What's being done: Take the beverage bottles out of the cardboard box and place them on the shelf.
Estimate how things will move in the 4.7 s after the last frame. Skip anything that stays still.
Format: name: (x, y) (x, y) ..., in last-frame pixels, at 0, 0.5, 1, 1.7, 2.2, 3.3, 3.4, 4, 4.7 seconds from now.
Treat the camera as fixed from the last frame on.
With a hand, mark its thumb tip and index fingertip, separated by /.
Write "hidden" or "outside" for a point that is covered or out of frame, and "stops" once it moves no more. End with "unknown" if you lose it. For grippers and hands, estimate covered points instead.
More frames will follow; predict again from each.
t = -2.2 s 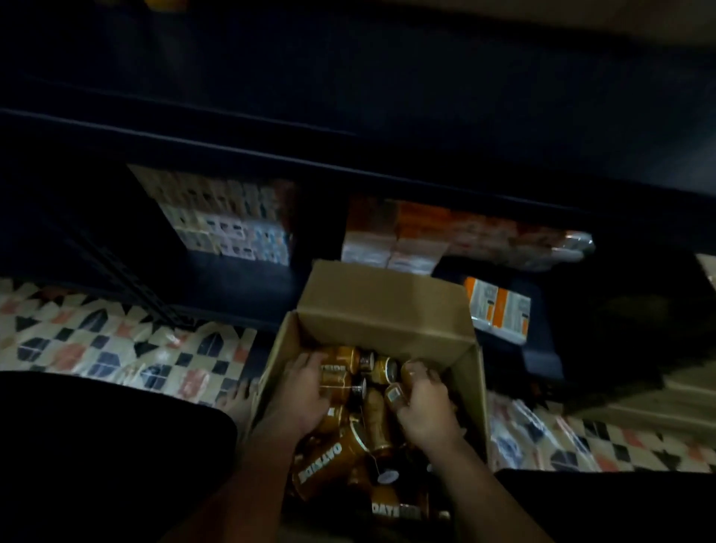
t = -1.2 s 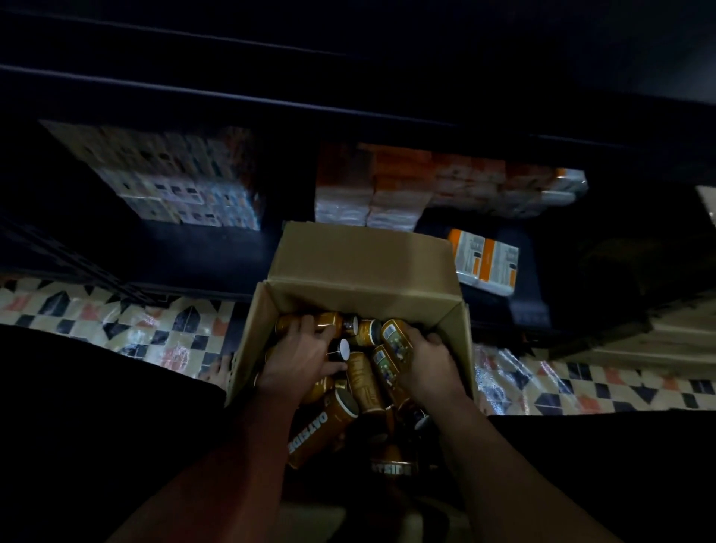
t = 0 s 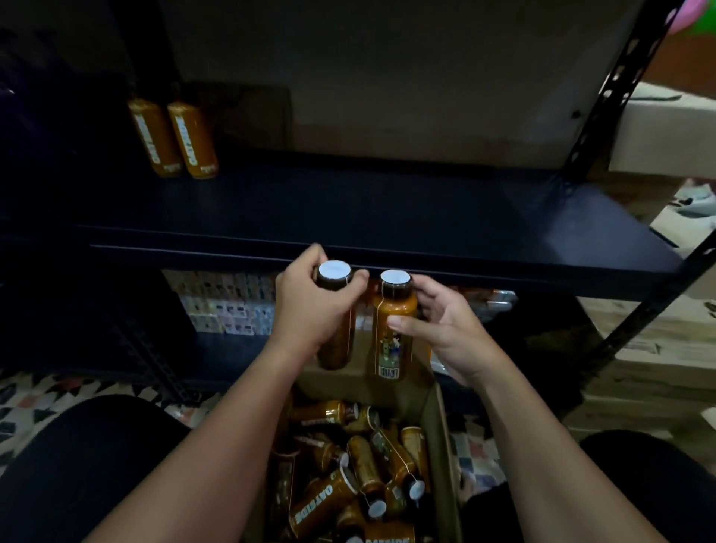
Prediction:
orange Oatside bottle: (335, 316) (336, 183) (335, 176) (331, 173) (330, 172) (287, 156) (270, 148) (243, 139) (235, 138)
orange Oatside bottle: (394, 325) (392, 197) (386, 179) (389, 178) (386, 179) (348, 170) (329, 162) (279, 141) (273, 140)
left hand: (364, 271)/(330, 284) (370, 114)/(333, 131) (357, 116)/(330, 132) (348, 203)/(315, 136) (352, 199)/(315, 135) (300, 175)/(265, 128) (282, 168)/(247, 123) (253, 159)/(219, 130) (244, 154)/(217, 140)
right hand: (388, 327)/(390, 283) (386, 184)/(388, 141) (378, 171)/(401, 122) (359, 206)/(396, 147) (360, 213)/(388, 161) (320, 201)/(352, 158) (304, 193)/(332, 155) (258, 167)/(283, 135) (258, 164)/(286, 125)

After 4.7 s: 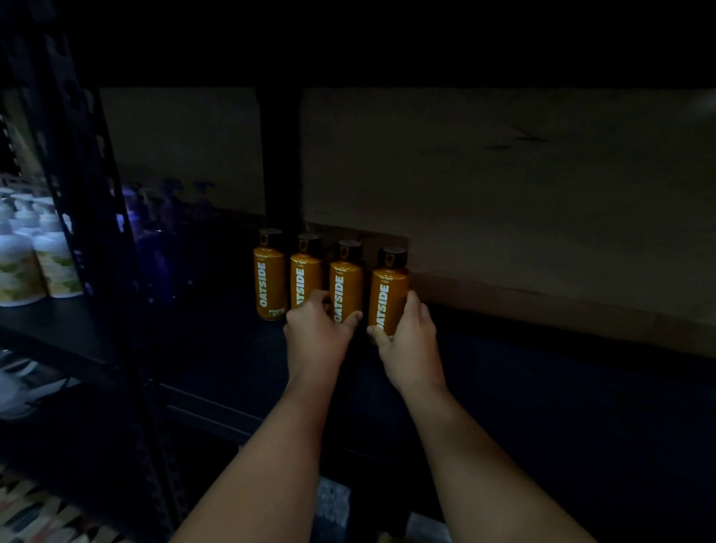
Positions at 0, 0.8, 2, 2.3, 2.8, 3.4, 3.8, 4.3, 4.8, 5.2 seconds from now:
orange Oatside bottle: hidden hidden hidden outside outside outside outside outside (606, 472) (541, 384)
orange Oatside bottle: hidden hidden hidden outside outside outside outside outside outside (618, 406)
left hand: (358, 311)/(332, 293) (356, 318)/(328, 293) (365, 419)/(350, 414) outside outside outside outside outside (591, 391)/(547, 329) (541, 359)/(515, 313)
right hand: (372, 325)/(410, 283) (373, 324)/(413, 281) (429, 446)/(448, 396) outside outside outside outside outside (655, 466)/(627, 377) (583, 408)/(586, 348)

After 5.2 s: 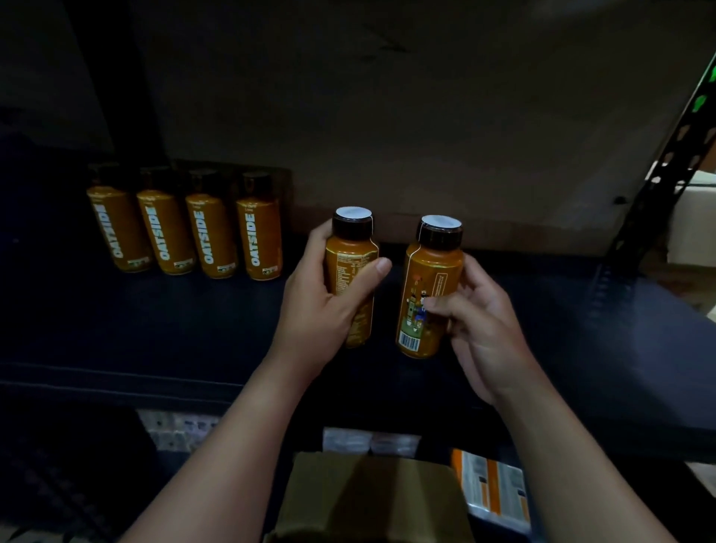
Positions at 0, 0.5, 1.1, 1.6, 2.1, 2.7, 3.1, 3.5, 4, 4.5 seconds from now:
orange Oatside bottle: (352, 277) (350, 277) (351, 278) (350, 273) (327, 250) (309, 228) (304, 227) (303, 228) (304, 229) (305, 233)
orange Oatside bottle: (428, 288) (428, 287) (425, 284) (417, 281) (391, 265) (357, 234) (355, 233) stops
left hand: (380, 261)/(360, 222) (351, 308)/(337, 229) (380, 316)/(339, 231) (373, 308)/(332, 233) (345, 276)/(304, 228) (322, 250)/(287, 219) (317, 251)/(287, 228) (316, 254)/(291, 232) (317, 253)/(288, 233) (300, 260)/(273, 247)
right hand: (423, 302)/(427, 249) (417, 330)/(422, 266) (393, 332)/(434, 252) (388, 327)/(429, 252) (361, 306)/(401, 245) (332, 266)/(373, 225) (337, 269)/(381, 222) (332, 268)/(371, 222) (335, 268)/(375, 223) (350, 285)/(398, 234)

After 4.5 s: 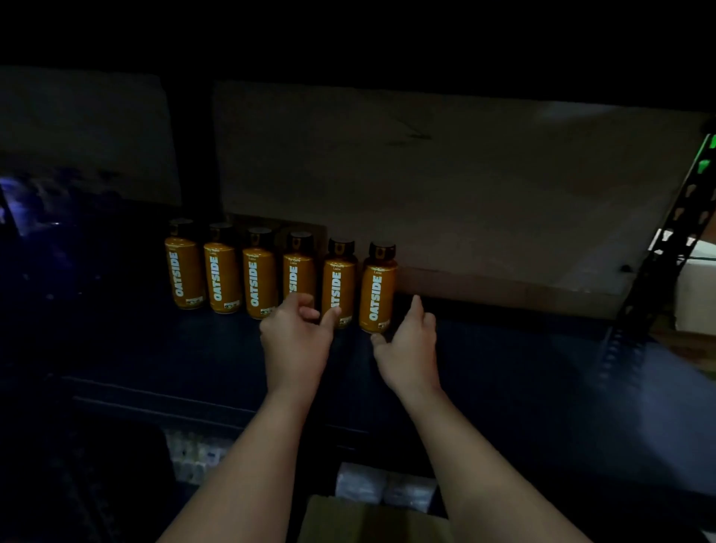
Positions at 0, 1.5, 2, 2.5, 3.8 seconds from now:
left hand: (336, 309)/(312, 296) outside outside outside outside/(345, 514)
right hand: (376, 333)/(420, 291) outside outside outside outside

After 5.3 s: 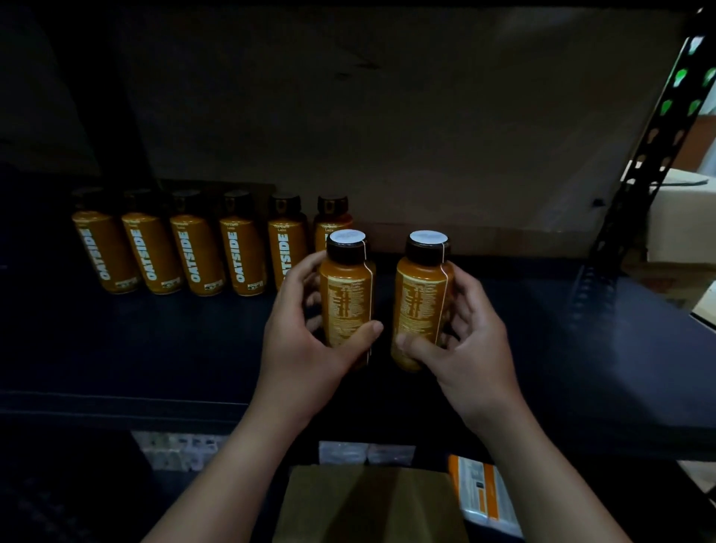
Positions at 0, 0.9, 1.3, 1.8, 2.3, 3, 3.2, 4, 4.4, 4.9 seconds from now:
orange Oatside bottle: (347, 300) (355, 299) (357, 297) (361, 292) (366, 291) (391, 269) (393, 253) (379, 248) stops
orange Oatside bottle: (422, 300) (426, 300) (429, 298) (430, 298) (433, 299) (448, 290) (454, 288) (431, 250) stops
left hand: (377, 332)/(332, 254) (385, 335)/(340, 263) (390, 336)/(339, 263) (365, 326)/(344, 266) (366, 323)/(341, 260) (401, 296)/(374, 251) (402, 272)/(380, 244) (390, 271)/(363, 258) (391, 272)/(363, 256) (389, 271)/(362, 262)
right hand: (397, 341)/(440, 263) (396, 356)/(425, 274) (400, 351)/(427, 273) (382, 341)/(434, 277) (386, 338)/(439, 265) (412, 328)/(469, 255) (419, 326)/(481, 254) (409, 284)/(459, 232) stops

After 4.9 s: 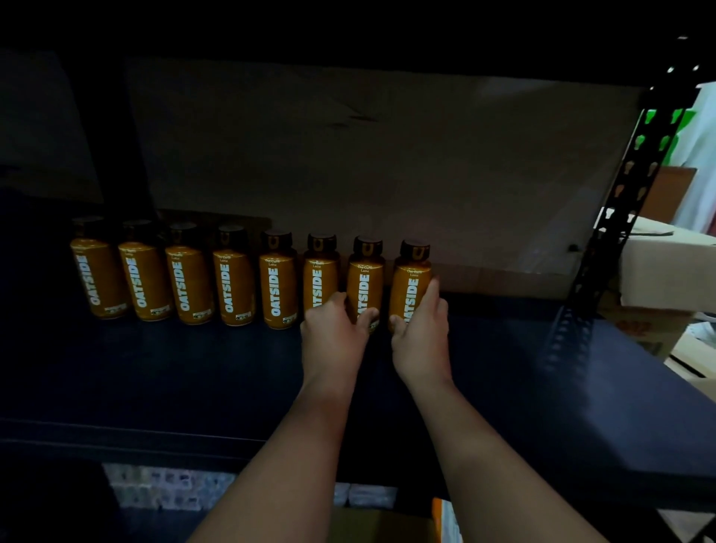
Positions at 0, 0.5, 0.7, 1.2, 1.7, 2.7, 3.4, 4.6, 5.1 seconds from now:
orange Oatside bottle: hidden hidden hidden outside outside outside outside (337, 333) (344, 333)
orange Oatside bottle: hidden hidden hidden hidden outside outside outside (414, 338) (409, 335)
left hand: (374, 307)/(349, 297) (371, 313)/(340, 296) (364, 333)/(348, 325) outside outside outside (378, 520)/(365, 445) (354, 370)/(328, 280) (363, 381)/(336, 307)
right hand: (394, 316)/(438, 272) (396, 325)/(454, 279) (404, 360)/(467, 308) outside outside outside outside/(409, 478) (394, 373)/(412, 302) (380, 378)/(414, 308)

